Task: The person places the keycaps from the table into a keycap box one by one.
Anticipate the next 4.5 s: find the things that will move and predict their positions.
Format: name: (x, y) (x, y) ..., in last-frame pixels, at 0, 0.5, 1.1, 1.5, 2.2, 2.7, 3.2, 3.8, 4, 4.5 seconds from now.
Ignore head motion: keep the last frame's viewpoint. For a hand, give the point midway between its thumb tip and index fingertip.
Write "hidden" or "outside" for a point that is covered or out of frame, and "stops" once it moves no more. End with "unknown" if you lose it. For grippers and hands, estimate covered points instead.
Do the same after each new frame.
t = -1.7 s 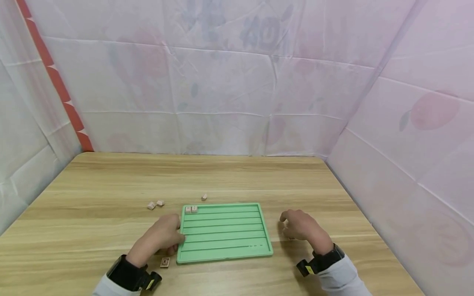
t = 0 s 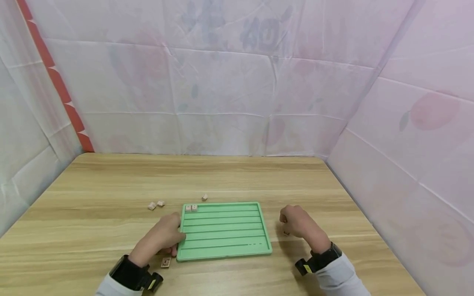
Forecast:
small beige keycap: hidden (283, 216) (279, 217) (275, 216) (273, 211) (271, 211) (266, 210) (259, 211) (256, 210) (251, 211)
right hand: (294, 229) (288, 222) (285, 221) (282, 219) (281, 215) (280, 215) (275, 214) (266, 215) (264, 215) (258, 216)

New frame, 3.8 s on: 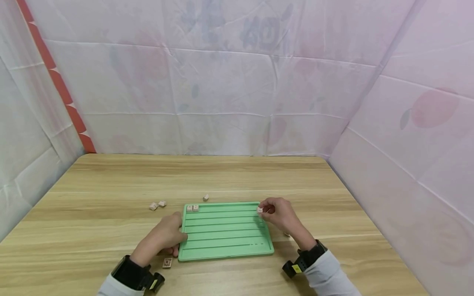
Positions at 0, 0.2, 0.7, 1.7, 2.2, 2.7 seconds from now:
small beige keycap: (260, 210) (257, 210) (252, 211) (235, 209) (225, 207) (217, 207)
right hand: (268, 215) (265, 215) (259, 216) (242, 213) (232, 212) (223, 212)

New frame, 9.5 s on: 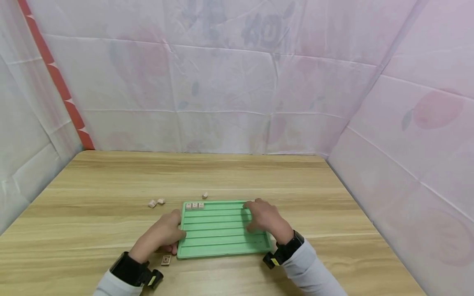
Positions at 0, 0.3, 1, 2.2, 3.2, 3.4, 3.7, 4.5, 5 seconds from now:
right hand: (252, 223) (259, 224) (277, 227) (291, 232) (295, 236) (294, 236) (295, 231) (294, 219) (288, 218)

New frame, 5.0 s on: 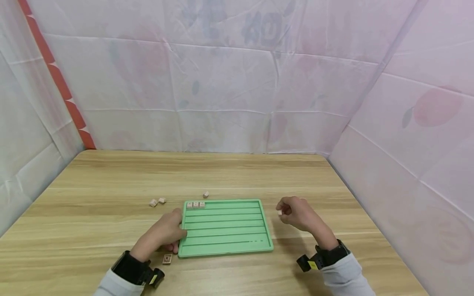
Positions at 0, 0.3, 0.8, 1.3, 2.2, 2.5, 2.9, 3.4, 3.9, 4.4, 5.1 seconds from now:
small beige keycap: (280, 213) (280, 213) (279, 214) (276, 216) (273, 215) (271, 213) (269, 211) (267, 212) (267, 212) (262, 211) (248, 211)
right hand: (289, 217) (288, 217) (285, 217) (284, 220) (280, 220) (279, 216) (279, 215) (277, 217) (277, 217) (270, 216) (255, 214)

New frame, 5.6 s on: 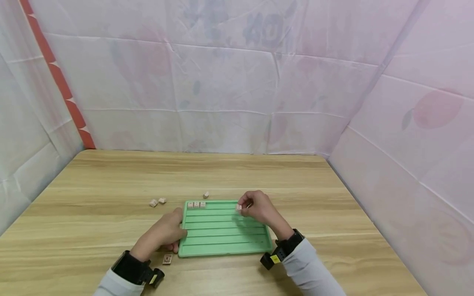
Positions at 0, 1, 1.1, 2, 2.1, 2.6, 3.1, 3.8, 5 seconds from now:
small beige keycap: (239, 207) (223, 204) (222, 204) (211, 205) stops
right hand: (246, 212) (230, 209) (229, 209) (217, 209) stops

